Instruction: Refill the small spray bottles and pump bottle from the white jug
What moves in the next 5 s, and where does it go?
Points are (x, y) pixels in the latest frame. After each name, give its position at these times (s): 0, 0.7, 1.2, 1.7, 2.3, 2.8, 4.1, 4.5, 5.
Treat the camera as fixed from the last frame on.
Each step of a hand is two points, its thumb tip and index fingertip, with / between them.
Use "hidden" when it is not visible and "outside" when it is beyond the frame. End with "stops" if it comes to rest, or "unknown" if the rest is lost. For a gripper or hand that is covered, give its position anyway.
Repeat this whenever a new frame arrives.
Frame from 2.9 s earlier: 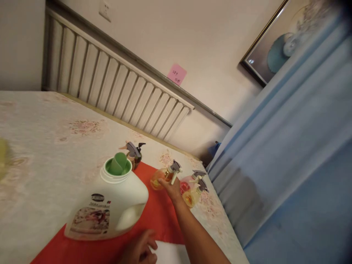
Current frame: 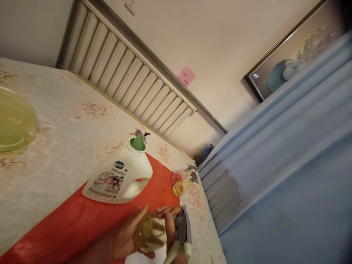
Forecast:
clear yellow spray bottle: (152, 232) (154, 224) (157, 212) (157, 215) (158, 216) (157, 228) hidden (137, 221) (137, 218)
grey and cream trigger spray head with tube: (183, 231) (183, 215) (187, 208) (185, 208) (188, 209) (189, 210) (163, 204) (209, 202) (178, 197)
left hand: (150, 206)/(164, 217) (149, 207)/(160, 212) (151, 207)/(162, 200) (148, 203)/(161, 208) (148, 203)/(161, 208) (149, 234)/(159, 212) unknown
right hand: (167, 209)/(166, 219) (170, 207)/(172, 206) (176, 205)/(177, 203) (176, 208)/(178, 199) (179, 206)/(182, 196) (179, 210)/(178, 202) (156, 205)/(157, 198) (198, 202)/(199, 196) (175, 203)/(176, 197)

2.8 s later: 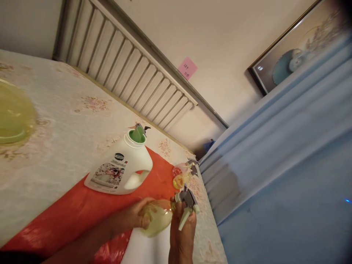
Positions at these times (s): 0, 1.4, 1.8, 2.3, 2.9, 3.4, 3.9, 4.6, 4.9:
clear yellow spray bottle: (157, 217) hidden (138, 210) (138, 207) (137, 209) stops
grey and cream trigger spray head with tube: (188, 200) (163, 194) (208, 192) (177, 189) (156, 193) (149, 196) stops
white detergent jug with green spout: (122, 168) (122, 168) (122, 168) (122, 168) (122, 168) (119, 168) (104, 158) (172, 172) (185, 217)
right hand: (178, 200)/(178, 194) (155, 196)/(157, 189) (197, 193)/(198, 187) (175, 194)/(176, 189) (163, 192)/(164, 188) (141, 175)/(141, 167) (125, 159)/(129, 156) (188, 165)/(195, 168) (200, 200)/(204, 204)

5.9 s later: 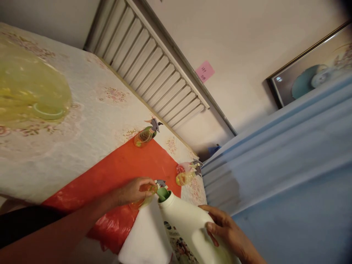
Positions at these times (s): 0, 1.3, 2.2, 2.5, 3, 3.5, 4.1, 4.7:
right hand: (207, 224)/(197, 215) (206, 218)/(195, 210) (206, 217)/(196, 208) stops

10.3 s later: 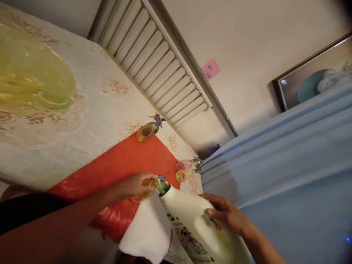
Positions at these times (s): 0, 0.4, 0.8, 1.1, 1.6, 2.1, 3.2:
white detergent jug with green spout: (201, 227) (201, 226) (201, 226) (199, 228) (191, 227) (187, 173) (142, 150)
left hand: (153, 188)/(159, 183) (154, 188)/(159, 183) (153, 188)/(160, 183) (153, 188)/(159, 183) (154, 188)/(158, 181) (146, 200)/(156, 178) (147, 198)/(150, 174)
right hand: (206, 211)/(196, 202) (206, 211)/(196, 202) (206, 211)/(196, 201) (206, 212)/(196, 203) (201, 221)/(194, 207) (203, 175)/(202, 168) (169, 177)/(171, 169)

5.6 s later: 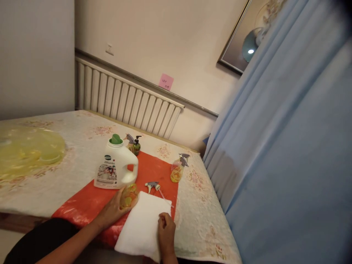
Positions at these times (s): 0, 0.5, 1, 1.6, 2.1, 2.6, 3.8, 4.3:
grey and cream trigger spray head with tube: (152, 186) (152, 186) (152, 186) (152, 186) (154, 184) (167, 165) (137, 187) (137, 187)
right hand: (163, 220)/(158, 217) (163, 220)/(159, 216) (162, 219)/(159, 217) (161, 194)/(159, 193) (158, 184)/(156, 184) (158, 165)/(159, 164) (132, 188)/(130, 187) (131, 188)/(132, 187)

